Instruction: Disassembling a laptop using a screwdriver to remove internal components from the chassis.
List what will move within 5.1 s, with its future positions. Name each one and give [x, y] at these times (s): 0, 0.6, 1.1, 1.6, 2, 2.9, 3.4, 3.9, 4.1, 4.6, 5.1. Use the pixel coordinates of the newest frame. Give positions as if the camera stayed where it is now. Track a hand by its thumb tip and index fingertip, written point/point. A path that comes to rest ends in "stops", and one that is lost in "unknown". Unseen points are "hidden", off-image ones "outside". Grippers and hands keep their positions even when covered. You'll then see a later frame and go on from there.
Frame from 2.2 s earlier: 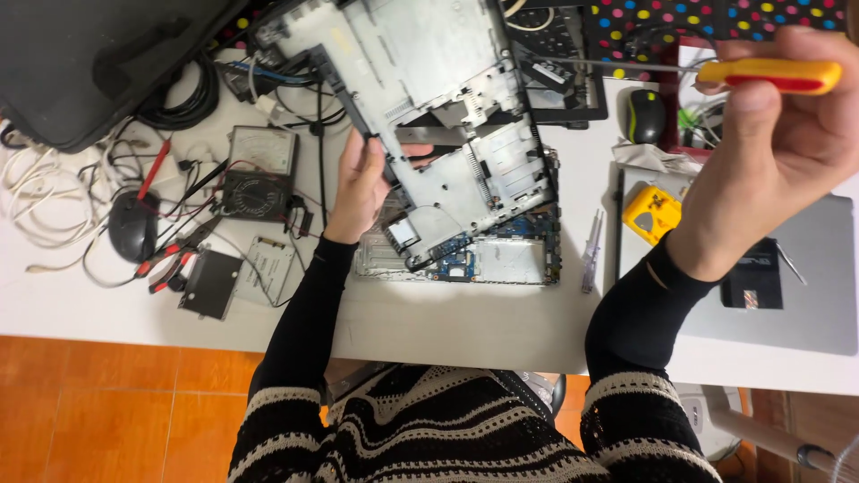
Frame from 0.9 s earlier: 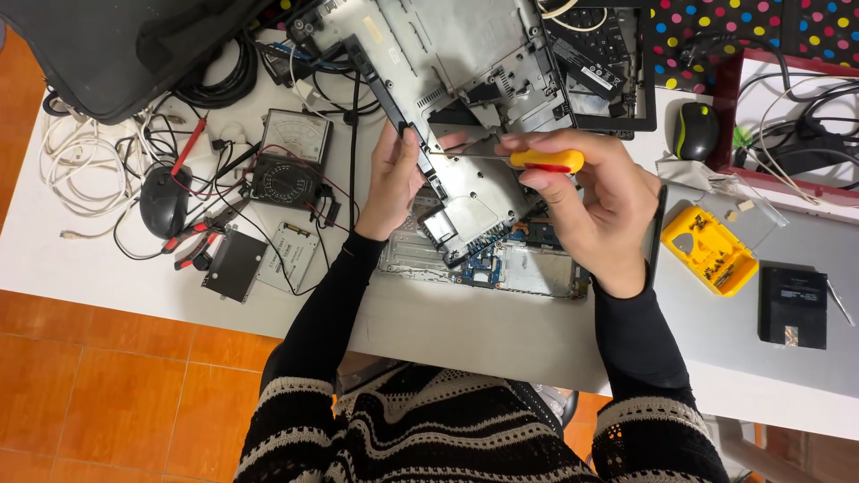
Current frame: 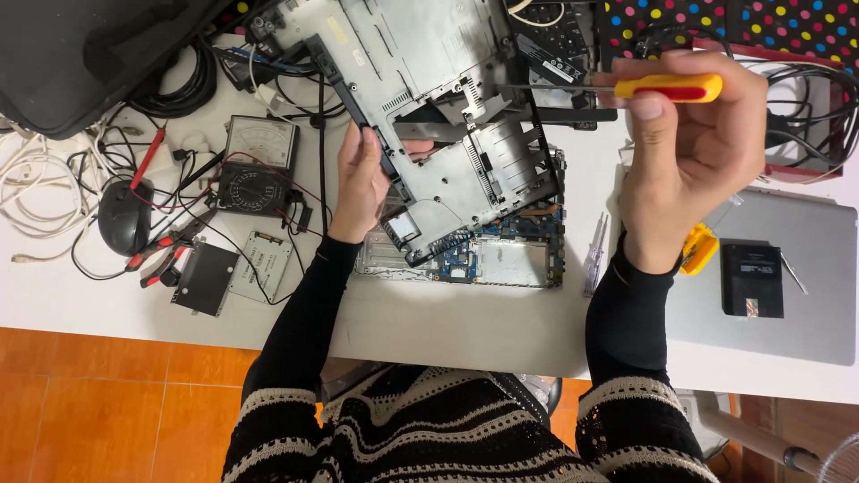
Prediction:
black laptop bottom case with silver interior: [419, 107] [419, 110] [423, 106] [425, 111] [423, 117] [440, 125] [449, 143] stops
yellow and red screwdriver: [628, 89] [586, 93] [607, 86] [650, 69] [648, 74] [637, 81] [672, 101] [595, 113] [595, 113] [590, 116] [546, 138]
left hand: [367, 128]/[393, 108] [370, 128]/[397, 107] [371, 128]/[395, 107] [373, 130]/[400, 114] [376, 130]/[401, 113] [380, 140]/[407, 126] [378, 139]/[410, 136] [380, 134]/[413, 132] [381, 134]/[411, 126] [381, 137]/[411, 135] [380, 134]/[408, 123]
right hand: [651, 89]/[673, 74] [597, 93]/[625, 64] [619, 85]/[645, 71] [666, 68]/[693, 54] [662, 71]/[692, 55] [644, 80]/[692, 42] [699, 106]/[759, 63] [600, 112]/[642, 75] [602, 116]/[644, 75] [595, 119]/[634, 76] [535, 144]/[561, 103]

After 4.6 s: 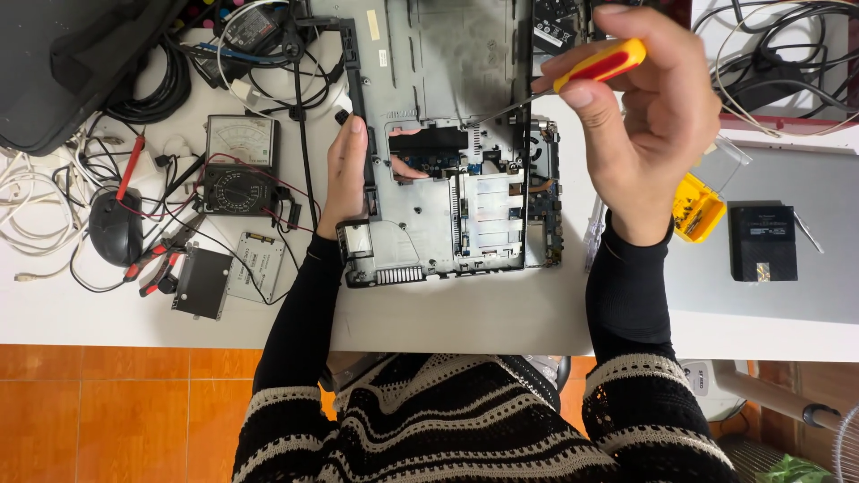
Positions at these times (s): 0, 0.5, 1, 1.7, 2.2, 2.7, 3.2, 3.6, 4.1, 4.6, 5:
black laptop bottom case with silver interior: [432, 121] [427, 119] [428, 120] [426, 115] [414, 117] [414, 106] [404, 111] [405, 109] [410, 113] [437, 145] [459, 193]
yellow and red screwdriver: [566, 82] [519, 112] [527, 103] [656, 65] [598, 76] [585, 66] [573, 66] [573, 65] [557, 62] [664, 43] [641, 31]
left hand: [355, 122]/[388, 117] [352, 120]/[383, 104] [353, 119]/[387, 108] [344, 112]/[378, 103] [331, 110]/[368, 102] [326, 104]/[368, 95] [320, 106]/[360, 93] [316, 108]/[356, 96] [325, 107]/[355, 112] [360, 116]/[390, 125] [411, 150]/[443, 158]
right hand: [571, 86]/[613, 32] [508, 119]/[531, 70] [517, 113]/[541, 64] [685, 61]/[777, 7] [614, 63]/[672, 34] [582, 73]/[642, 38] [562, 68]/[617, 31] [564, 73]/[614, 46] [562, 87]/[584, 30] [673, 50]/[761, 16] [649, 25]/outside

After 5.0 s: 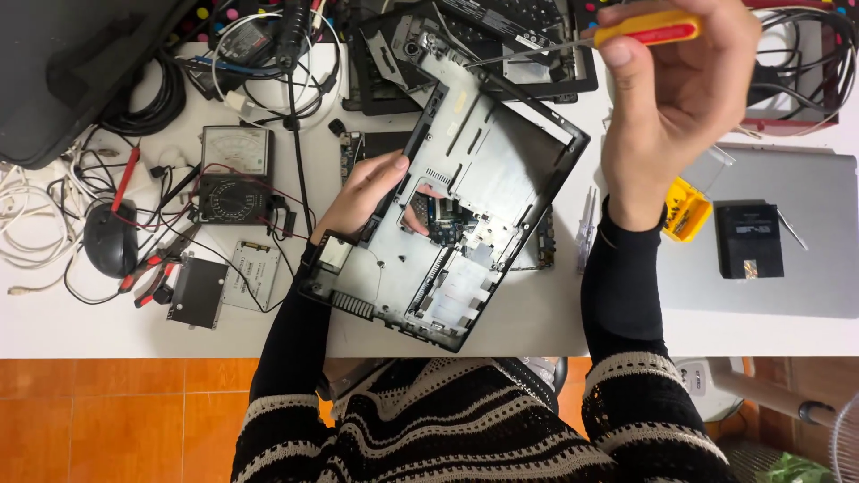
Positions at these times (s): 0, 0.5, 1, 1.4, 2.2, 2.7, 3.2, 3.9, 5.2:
black laptop bottom case with silver interior: [450, 199] [452, 219] [451, 223] [451, 221] [449, 222] [448, 224] [448, 227] [446, 233] [447, 225]
yellow and red screwdriver: [604, 36] [583, 25] [574, 33] [579, 31] [585, 25] [584, 19] [538, 47] [512, 58] [569, 31]
left hand: [401, 158]/[434, 165] [421, 174]/[454, 177] [419, 171]/[452, 180] [422, 173]/[451, 182] [420, 173]/[450, 181] [421, 175]/[452, 182] stops
right hand: [610, 31]/[674, 3] [582, 25]/outside [571, 32]/outside [570, 31]/outside [575, 26]/outside [574, 23]/outside [549, 41]/outside [521, 55]/[517, 13] [570, 28]/outside

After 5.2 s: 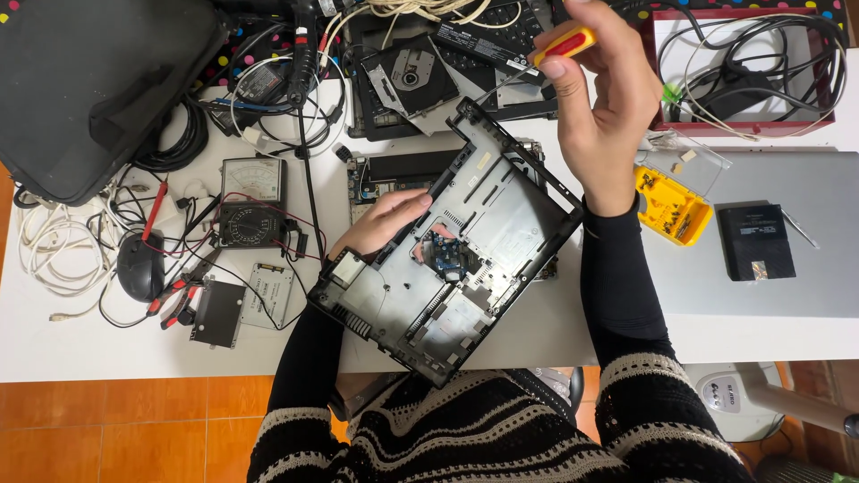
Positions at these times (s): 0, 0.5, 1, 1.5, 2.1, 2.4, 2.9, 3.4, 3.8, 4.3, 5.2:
yellow and red screwdriver: [541, 58] [539, 59] [528, 62] [499, 78] [507, 78] [523, 72] [499, 80] [477, 101] [486, 98] [479, 101] [494, 102]
right hand: [541, 56]/outside [543, 58]/[575, 1] [523, 62]/[550, 9] [505, 73]/[499, 39] [514, 70]/[515, 45] [527, 66]/[536, 37] [497, 85]/[507, 54] [470, 112]/[474, 94] [480, 111]/[487, 88] [474, 113]/[482, 94] [489, 112]/[499, 92]

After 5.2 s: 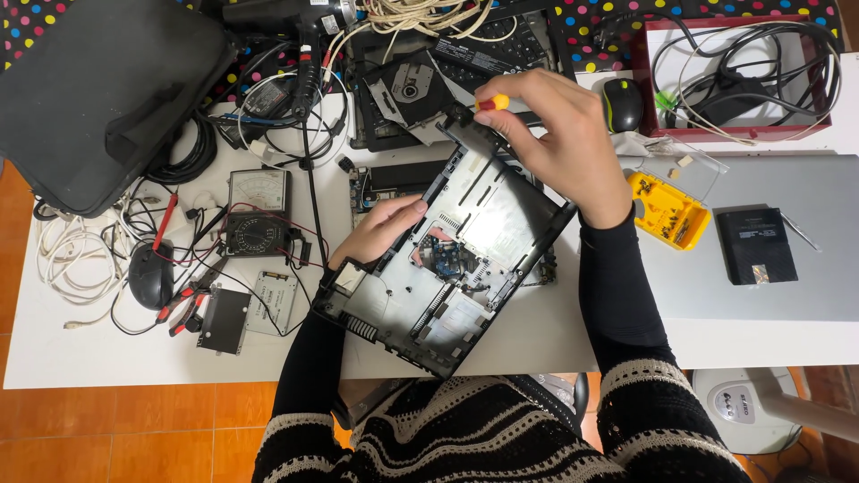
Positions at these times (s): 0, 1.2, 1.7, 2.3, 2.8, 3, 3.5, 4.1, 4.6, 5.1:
black laptop bottom case with silver interior: [447, 244] [444, 239] [442, 239] [443, 235] [443, 237] [442, 229] [445, 224] [407, 151] [352, 111] [335, 105]
yellow and red screwdriver: [485, 106] [498, 102] [504, 98] [514, 92] [525, 98] [551, 82] [558, 71] [606, 37] [676, 15] [591, 200]
left hand: [423, 207]/[446, 213] [420, 204]/[444, 202] [419, 201]/[445, 204] [419, 202]/[441, 205] [418, 198]/[445, 198] [415, 192]/[441, 195] [407, 188]/[436, 193] [339, 156]/[364, 134] [297, 145]/[308, 115] [285, 146]/[286, 130]
right hand: [480, 116]/[489, 97] [499, 109]/[514, 93] [504, 103]/[524, 82] [523, 89]/[534, 74] [530, 98]/[554, 52] [569, 82]/[599, 36] [571, 64]/[610, 30] [632, 29]/outside [694, 26]/[730, 21] [585, 217]/[592, 216]

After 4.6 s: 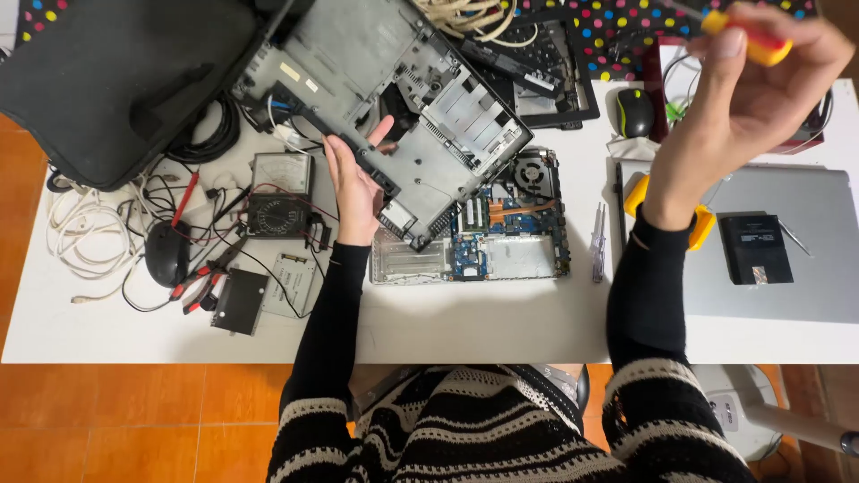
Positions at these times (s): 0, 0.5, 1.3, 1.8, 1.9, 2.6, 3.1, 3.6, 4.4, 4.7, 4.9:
black laptop bottom case with silver interior: [383, 107] [365, 101] [374, 98] [370, 96] [372, 97] [379, 97] [378, 93] [377, 93] [377, 94] [381, 96] [387, 90]
yellow and red screwdriver: [718, 23] [595, 215] [576, 257] [580, 248] [578, 245] [595, 250] [590, 220] [594, 212] [600, 214] [605, 213] [620, 217]
left hand: [330, 136]/[337, 109] [316, 137]/[312, 124] [322, 137]/[315, 118] [321, 136]/[315, 113] [321, 138]/[315, 116] [335, 140]/[327, 117] [333, 134]/[329, 111] [332, 137]/[326, 116] [330, 136]/[327, 115] [333, 129]/[331, 106] [336, 131]/[331, 105]
right hand: [736, 33]/[770, 31] [608, 218]/[616, 216] [588, 248]/[593, 246] [583, 254]/[589, 241] [584, 253]/[590, 240] [591, 257]/[598, 239] [590, 253]/[594, 235] [593, 253]/[597, 235] [590, 258]/[590, 242] [595, 261]/[595, 244] [614, 249]/[610, 238]

